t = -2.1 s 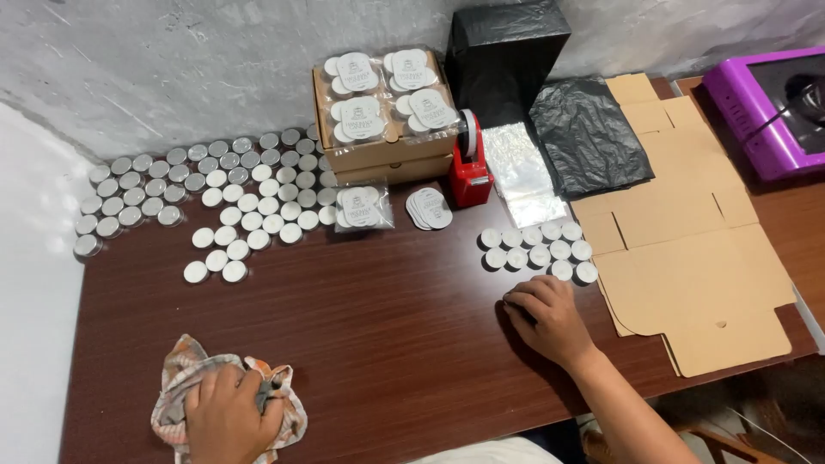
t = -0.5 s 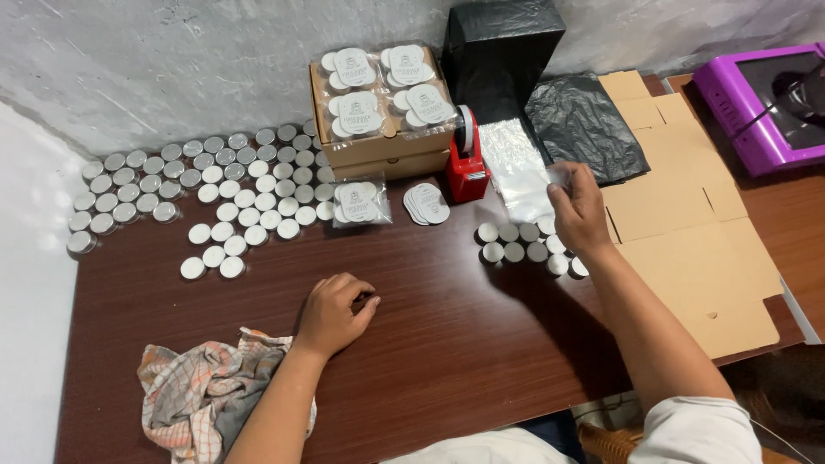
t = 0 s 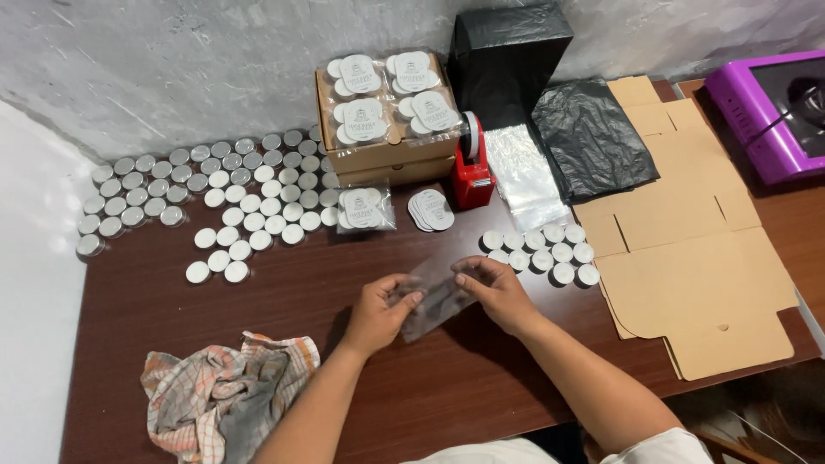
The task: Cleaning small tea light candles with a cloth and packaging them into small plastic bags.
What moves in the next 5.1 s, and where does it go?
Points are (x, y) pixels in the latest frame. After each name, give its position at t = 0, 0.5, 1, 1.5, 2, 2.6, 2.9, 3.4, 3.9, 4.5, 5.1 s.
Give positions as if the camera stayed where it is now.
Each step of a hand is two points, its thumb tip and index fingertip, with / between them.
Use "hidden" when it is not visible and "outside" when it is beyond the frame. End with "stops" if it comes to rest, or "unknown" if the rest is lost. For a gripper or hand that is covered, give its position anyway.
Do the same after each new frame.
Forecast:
small clear plastic bag: (437, 296) (436, 292) (404, 279) (401, 279) (404, 280) (403, 278) (404, 278) (405, 278) (407, 275) (427, 261) (429, 267)
white tea light candle: (498, 258) (498, 258) (495, 261) (463, 287) (453, 290) (451, 286) (448, 290) (448, 285) (441, 288) (446, 282) (448, 276)
left hand: (423, 296)/(424, 282) (447, 325)/(428, 284) (411, 299)/(418, 296) (410, 300)/(417, 297) (414, 304)/(422, 301) (425, 310)/(426, 301) (424, 310)/(429, 310) (424, 316)/(430, 320) (426, 324)/(431, 316) (432, 311)/(426, 301) (429, 306)/(423, 306)
right hand: (452, 279)/(449, 270) (451, 285)/(452, 288) (489, 269)/(493, 256) (459, 299)/(462, 288) (456, 302)/(453, 289) (453, 298)/(454, 285) (449, 303)/(449, 291) (451, 298)/(454, 278) (452, 298)/(444, 283) (450, 295)/(447, 279) (491, 263)/(492, 234)

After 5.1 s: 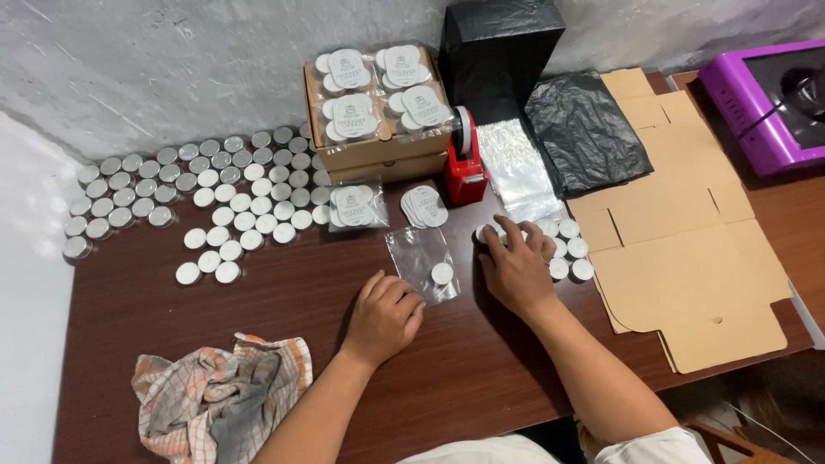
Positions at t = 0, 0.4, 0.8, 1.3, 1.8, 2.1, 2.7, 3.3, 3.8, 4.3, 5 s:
white tea light candle: (442, 273) (442, 273) (442, 273) (438, 271) (420, 263) stops
white tea light candle: (486, 233) (467, 268) (433, 299) (416, 277) (398, 273) stops
white tea light candle: (513, 256) (513, 256) (513, 256) (513, 256) (507, 257) (469, 276) (446, 287) (442, 270) (442, 270) (442, 270) (440, 282)
white tea light candle: (506, 236) (506, 236) (506, 236) (506, 236) (506, 236) (506, 236) (506, 236) (506, 236) (484, 258) (429, 291) (417, 277)
right hand: (485, 259)/(485, 229) (465, 279)/(465, 265) (436, 309)/(434, 296) (442, 290)/(444, 276) (500, 266)/(505, 255) (468, 289)/(466, 268) (450, 297)/(451, 286) (461, 294)/(460, 265) (484, 271)/(483, 260) (436, 306)/(436, 296) (440, 301)/(431, 275)

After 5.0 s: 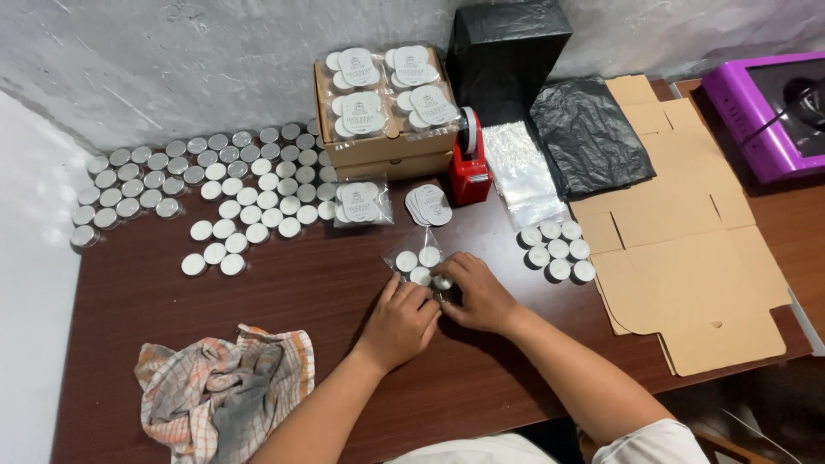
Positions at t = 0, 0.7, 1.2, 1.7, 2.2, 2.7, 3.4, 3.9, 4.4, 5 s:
white printed label card: (432, 205) (428, 209) (460, 270) (457, 320) (441, 296) (435, 278) (422, 262) stops
left hand: (437, 312)/(429, 312) (429, 311)/(422, 309) (430, 311)/(423, 309) (425, 304)/(421, 305) (427, 305)/(424, 304) (431, 310)/(425, 311) (430, 310)/(423, 314) (429, 316)/(422, 318) (424, 293)/(403, 267) (414, 292)/(403, 282)
right hand: (442, 301)/(433, 274) (447, 225)/(439, 217) (484, 268)/(465, 264) (458, 322)/(458, 306) (451, 321)/(441, 292) (451, 301)/(445, 272) (450, 280)/(444, 270) (447, 278)/(444, 266) (448, 287)/(447, 263) (446, 290)/(444, 273)

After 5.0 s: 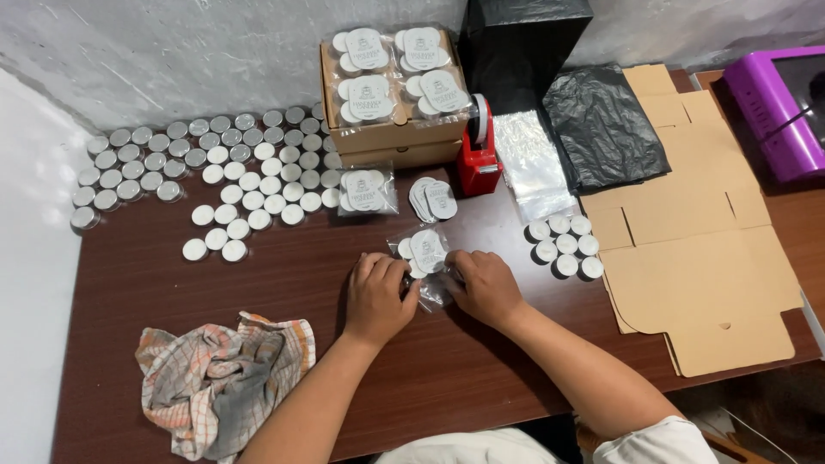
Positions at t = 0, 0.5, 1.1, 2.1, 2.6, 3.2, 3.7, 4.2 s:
small clear plastic bag: (424, 263) (424, 263) (427, 267) (437, 294) (434, 296) (438, 299) (434, 303) (434, 307)
white tea light candle: (405, 247) (407, 247) (408, 251) (427, 312) stops
white tea light candle: (416, 269) (416, 269) (416, 271) (426, 291) stops
left hand: (417, 283)/(406, 273) (416, 284)/(405, 276) (400, 296)/(410, 291) (420, 282)/(420, 275) (416, 282)/(418, 276) (411, 278)/(409, 275) (408, 283)/(418, 273) (400, 303)/(400, 305)
right hand: (450, 282)/(449, 265) (451, 291)/(447, 268) (464, 283)/(448, 269) (455, 272)/(454, 265) (453, 276)/(449, 272) (460, 270)/(454, 266) (455, 277)/(451, 271) (462, 299)/(459, 297)

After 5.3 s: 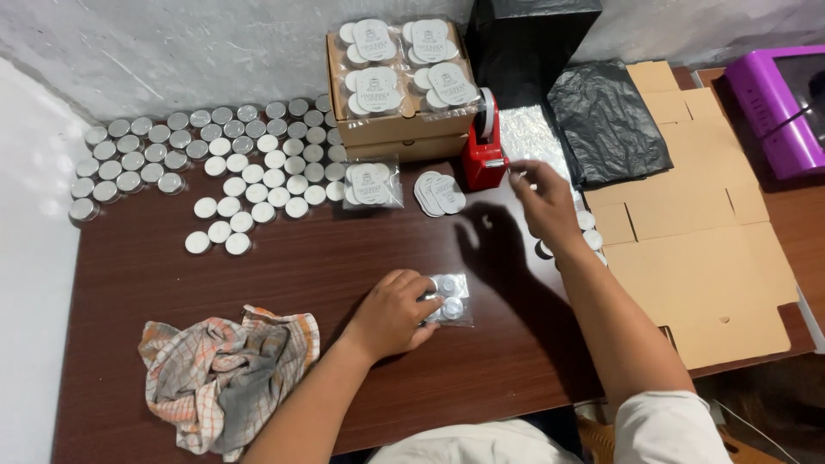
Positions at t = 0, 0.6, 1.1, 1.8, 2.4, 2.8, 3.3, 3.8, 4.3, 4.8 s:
small clear plastic bag: (442, 300) (445, 299) (445, 299) (441, 287) (439, 286) (440, 284) (439, 287) (438, 267) (426, 263) (428, 263)
left hand: (434, 326)/(432, 308) (435, 324)/(434, 306) (436, 323)/(434, 307) (438, 311)/(434, 294) (435, 311)/(433, 294) (437, 311)/(432, 293) (434, 317)/(426, 263) (408, 264)/(401, 244) (416, 275)/(420, 257) (416, 277)/(419, 254)
right hand: (514, 176)/(512, 164) (503, 153)/(500, 154) (498, 178)/(499, 184) (446, 278)/(445, 279) (442, 283)/(448, 271) (458, 315)/(468, 288) (450, 288)/(453, 258) (465, 273)/(463, 273) (451, 271)/(447, 244) (448, 273)/(445, 257)

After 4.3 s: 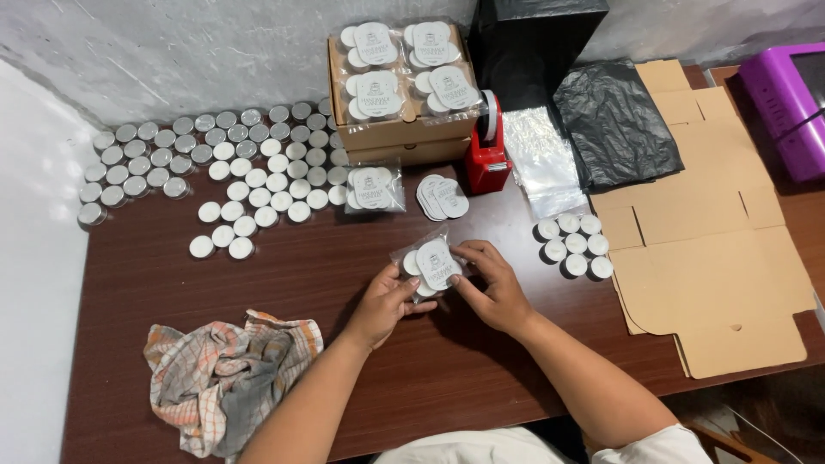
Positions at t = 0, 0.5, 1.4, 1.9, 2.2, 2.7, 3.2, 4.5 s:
small clear plastic bag: (428, 267) (430, 267) (427, 268) (430, 281) (434, 281) (432, 279) (383, 241) (384, 242)
white printed label card: (437, 264) (435, 266) (431, 267) (430, 284) (434, 283) (433, 281) (385, 238) (384, 242)
left hand: (418, 279)/(423, 261) (418, 281)/(422, 258) (417, 276)/(419, 257) (420, 275)/(428, 268) (422, 275)/(433, 267) (422, 272)/(431, 268) (386, 259)/(382, 254) (429, 290)/(429, 288)
right hand: (453, 275)/(449, 248) (450, 278)/(447, 261) (449, 289)/(449, 263) (441, 314)/(448, 241) (444, 282)/(443, 256) (442, 288)/(442, 251) (396, 250)/(399, 236) (537, 190)/(544, 198)

